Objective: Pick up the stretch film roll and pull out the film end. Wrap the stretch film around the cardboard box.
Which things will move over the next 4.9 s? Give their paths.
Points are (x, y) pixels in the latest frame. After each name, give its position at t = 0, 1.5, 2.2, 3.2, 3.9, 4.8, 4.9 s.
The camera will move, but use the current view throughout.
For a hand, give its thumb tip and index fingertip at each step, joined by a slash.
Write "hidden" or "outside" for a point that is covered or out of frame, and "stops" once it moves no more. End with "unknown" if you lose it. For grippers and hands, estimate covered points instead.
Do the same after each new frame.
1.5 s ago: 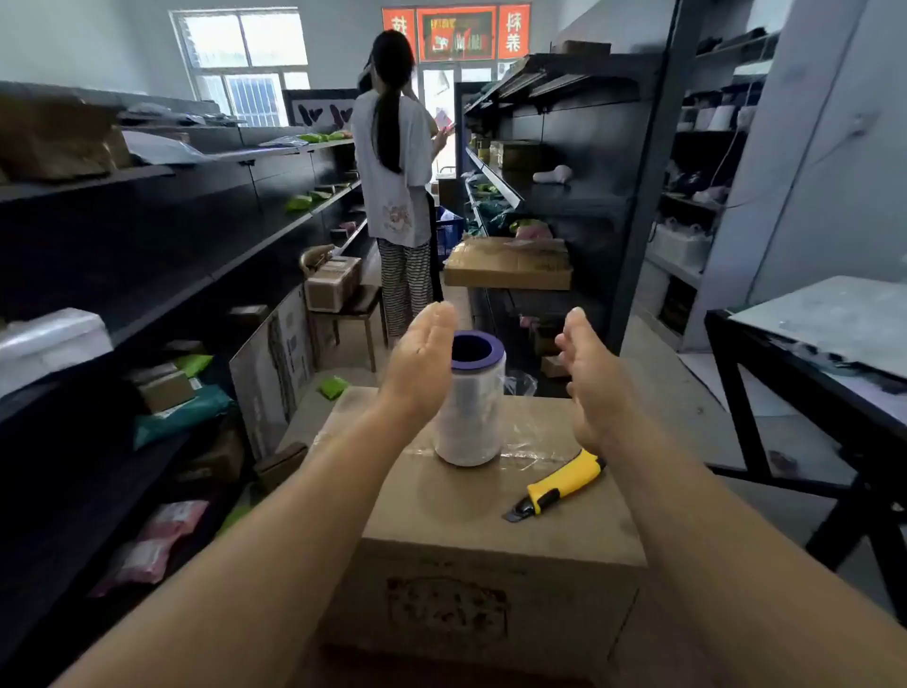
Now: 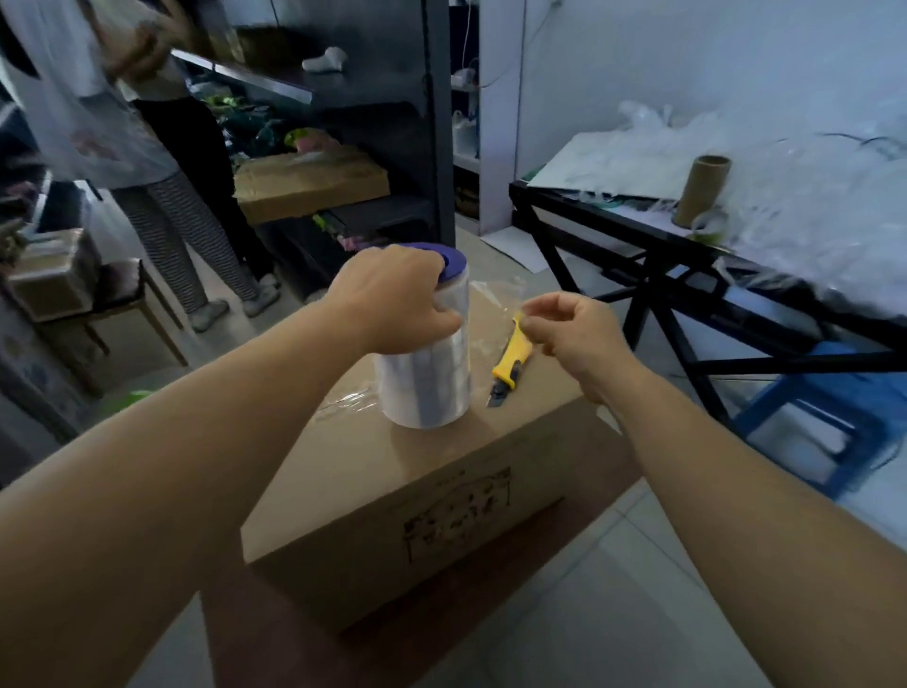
stretch film roll with purple cap: (422, 343) (627, 470) (612, 444) (618, 455) (590, 478) (564, 494) (561, 497)
left hand: (455, 303)/(422, 296) (638, 439)/(582, 419) (622, 430)/(577, 427) (612, 430)/(579, 432) (638, 451)/(592, 447) (616, 501)/(592, 485) (614, 506)/(586, 486)
right hand: (518, 321)/(520, 309) (623, 404)/(631, 400) (576, 401)/(569, 395) (584, 426)/(564, 407) (588, 473)/(569, 494) (589, 489)/(550, 505) (592, 490)/(550, 504)

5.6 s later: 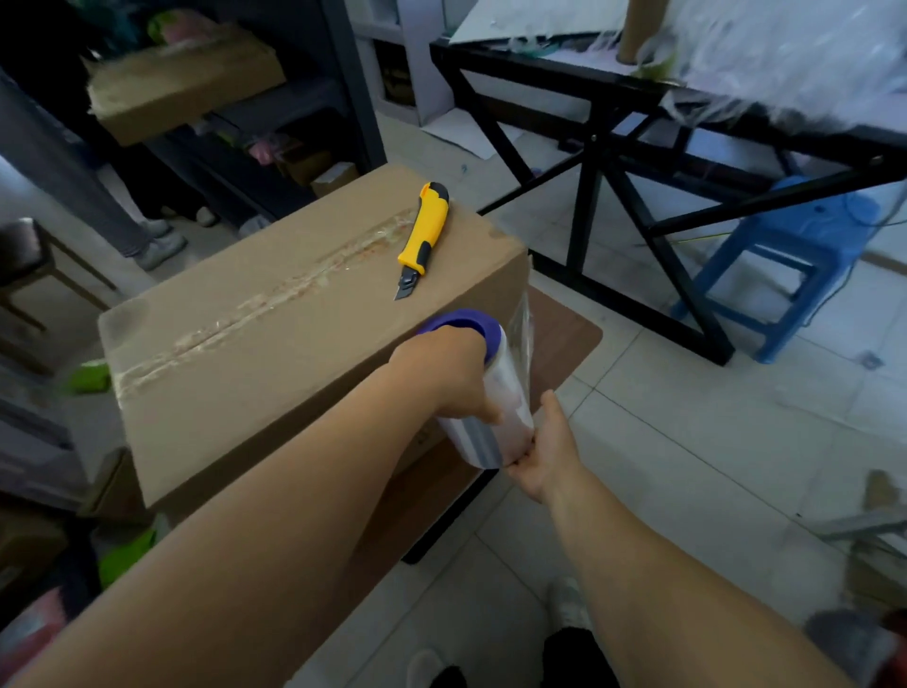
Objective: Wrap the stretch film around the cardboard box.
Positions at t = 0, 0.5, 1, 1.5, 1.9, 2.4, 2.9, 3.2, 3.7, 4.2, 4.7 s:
stretch film roll with purple cap: (476, 390) (449, 417) (399, 467) (332, 518) (244, 567) (167, 596) (103, 621) (94, 607) (87, 582) (93, 544) (113, 500)
left hand: (507, 409)/(471, 381) (464, 443)/(431, 394) (409, 478)/(359, 446) (333, 541)/(283, 507) (242, 598)/(173, 569) (151, 658)/(101, 606) outside/(39, 638) (70, 667)/(15, 626) (58, 631)/outside (65, 583)/(1, 547) (62, 559)/(36, 510)
right hand: (543, 389)/(501, 412) (512, 434)/(477, 443) (485, 470)/(440, 480) (425, 523)/(383, 522) (346, 568)/(309, 563) (273, 596)/(244, 584) (234, 609)/(167, 613) (211, 600)/(183, 588) (207, 575)/(175, 569) (212, 555)/(187, 547) (207, 546)/(190, 519)

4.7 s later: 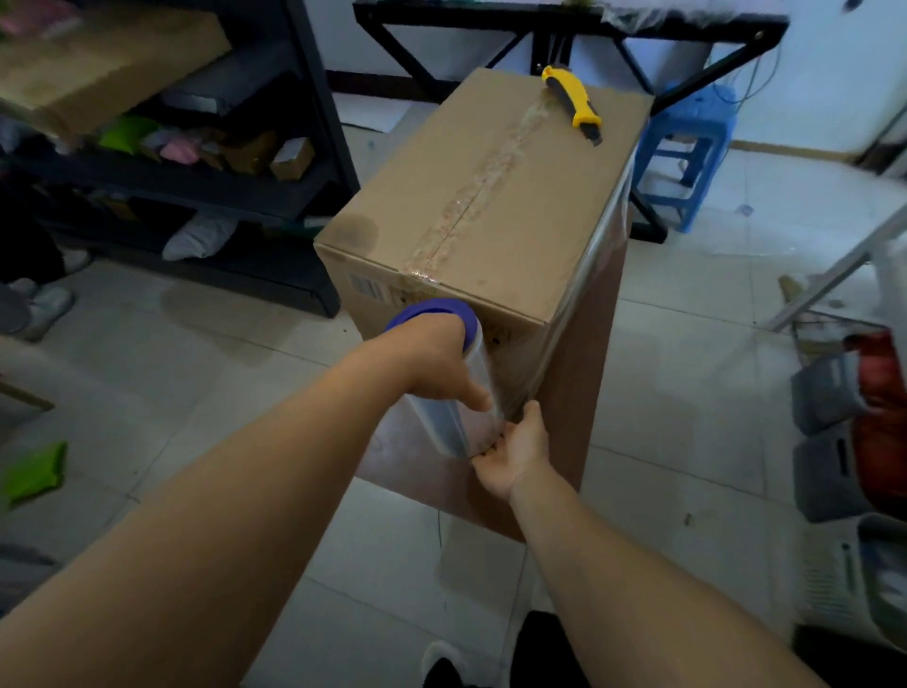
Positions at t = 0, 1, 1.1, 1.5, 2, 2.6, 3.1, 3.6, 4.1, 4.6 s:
stretch film roll with purple cap: (448, 379) (423, 375) (423, 374) (401, 364) (364, 358) (333, 335) (303, 314) (298, 311) (277, 285) (276, 258)
left hand: (494, 398)/(457, 363) (431, 397)/(399, 359) (429, 398)/(396, 360) (399, 393)/(368, 352) (351, 384)/(320, 342) (307, 361)/(292, 322) (261, 335)/(248, 294) (246, 322)/(261, 294) (222, 289)/(233, 265) (224, 260)/(244, 236)
right hand: (525, 399)/(476, 402) (498, 430)/(458, 413) (493, 428)/(454, 411) (466, 424)/(431, 404) (416, 432)/(400, 405) (366, 412)/(363, 380) (327, 394)/(335, 366) (309, 390)/(327, 361) (280, 362)/(308, 337) (281, 325)/(309, 307)

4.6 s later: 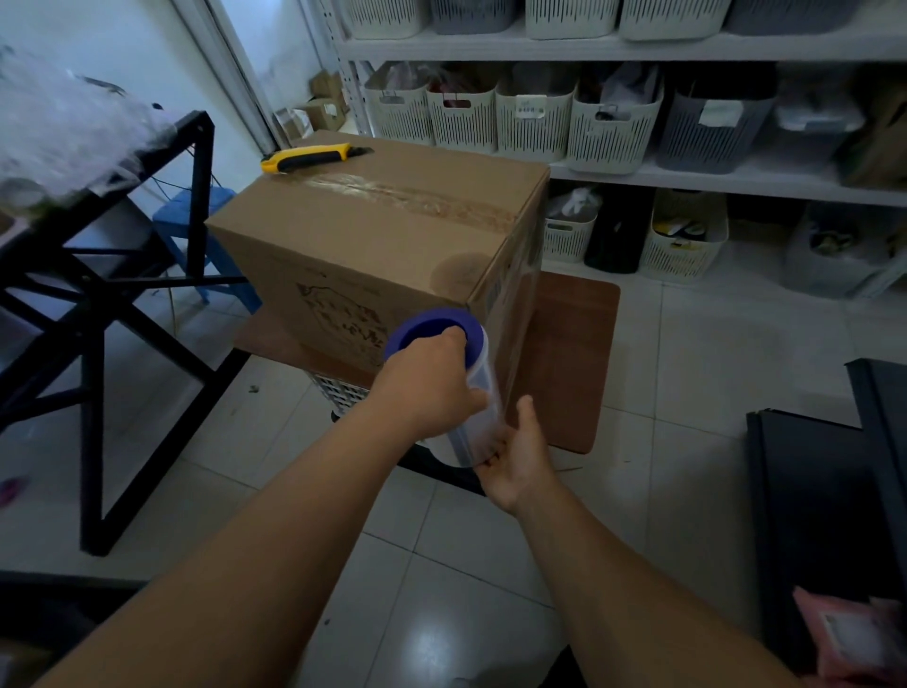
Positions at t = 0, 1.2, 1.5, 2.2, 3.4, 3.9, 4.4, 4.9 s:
stretch film roll with purple cap: (449, 386) (391, 373) (379, 364) (352, 339) (344, 340) (328, 326) (287, 311) (237, 288)
left hand: (492, 385)/(464, 358) (388, 364)/(375, 351) (381, 359)/(347, 335) (327, 357)/(320, 325) (316, 344)/(314, 318) (289, 335)/(299, 313) (248, 316)/(248, 290) (204, 289)/(181, 258)
right hand: (522, 392)/(472, 405) (466, 394)/(423, 402) (456, 390)/(414, 397) (410, 401)/(379, 381) (397, 399)/(381, 391) (356, 404)/(341, 370) (309, 380)/(314, 357) (247, 361)/(262, 330)

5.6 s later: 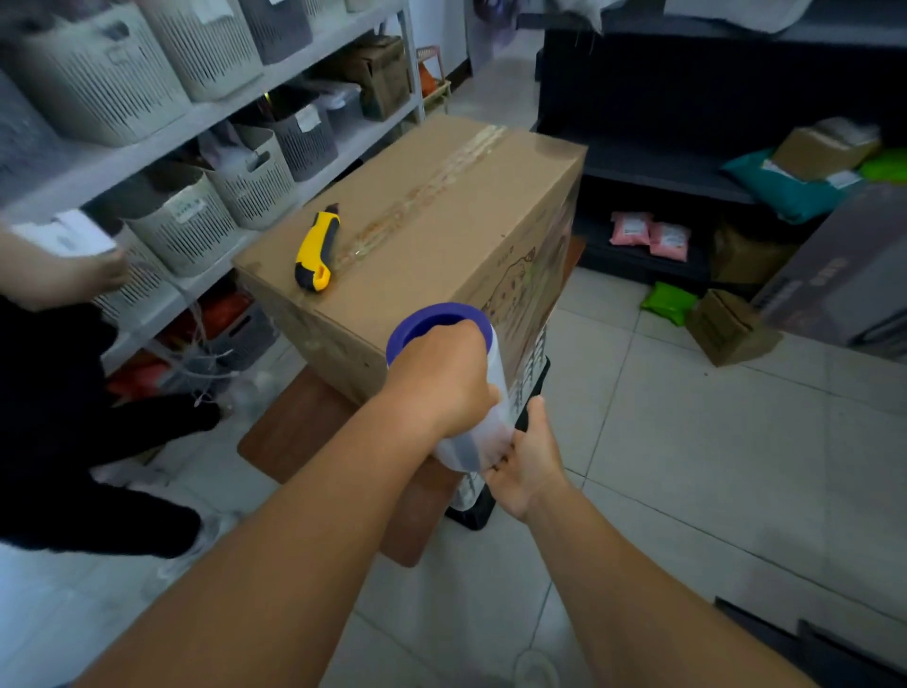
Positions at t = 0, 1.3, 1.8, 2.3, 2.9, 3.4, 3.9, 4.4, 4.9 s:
stretch film roll with purple cap: (453, 386) (335, 422) (311, 398) (299, 381) (282, 371) (243, 361) (222, 332) (214, 304) (227, 276)
left hand: (495, 384)/(468, 379) (358, 418)/(308, 418) (317, 413)/(280, 389) (279, 408)/(251, 374) (252, 396)/(220, 364) (200, 378)/(171, 343) (173, 343)/(151, 304) (162, 306)/(140, 269) (184, 274)/(165, 238)
right hand: (533, 394)/(475, 412) (423, 430)/(386, 442) (385, 436)/(358, 431) (368, 448)/(326, 433) (328, 453)/(287, 431) (277, 443)/(275, 410) (249, 411)/(257, 387) (232, 374)/(249, 357) (239, 341)/(257, 329)

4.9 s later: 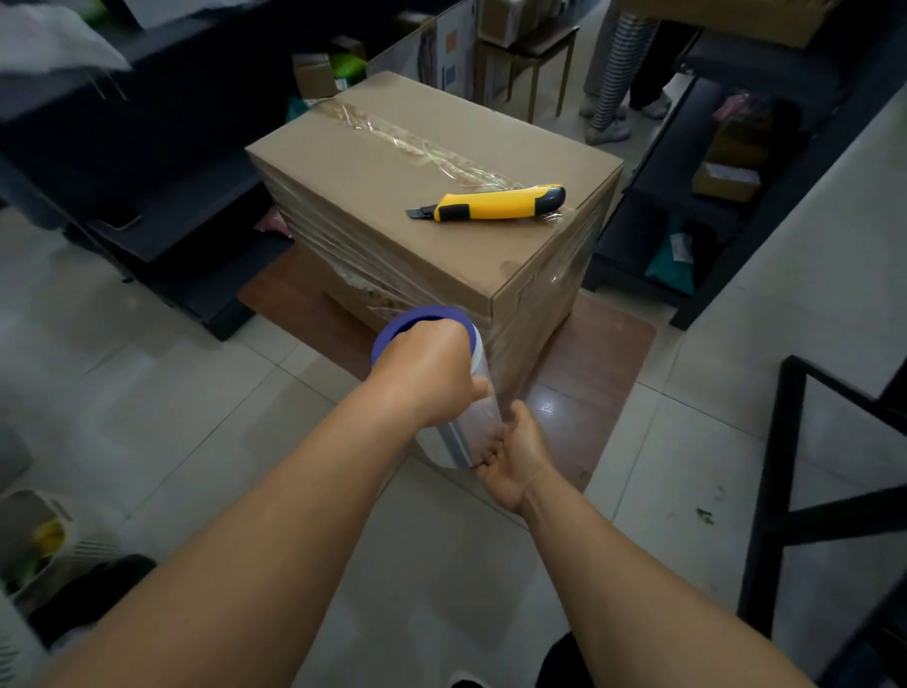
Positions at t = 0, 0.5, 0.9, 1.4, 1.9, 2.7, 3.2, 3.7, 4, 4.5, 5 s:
stretch film roll with purple cap: (442, 386) (401, 367) (383, 348) (351, 329) (311, 313) (276, 273) (265, 269) (247, 243) (237, 233) (256, 227) (285, 207)
left hand: (488, 375)/(445, 374) (439, 351)/(389, 345) (404, 351)/(360, 325) (348, 337)/(315, 306) (306, 317)/(273, 289) (254, 269)/(232, 237) (235, 263)/(222, 231) (212, 236)/(200, 206) (206, 227)/(198, 200) (223, 221)/(223, 196) (254, 202)/(262, 184)
right hand: (513, 404)/(469, 418) (474, 395)/(435, 395) (447, 395)/(420, 383) (405, 399)/(380, 374) (360, 386)/(335, 363) (311, 351)/(297, 325) (292, 336)/(298, 321) (263, 312)/(278, 295) (247, 296)/(261, 278) (259, 286)/(274, 273) (280, 265)/(288, 244)

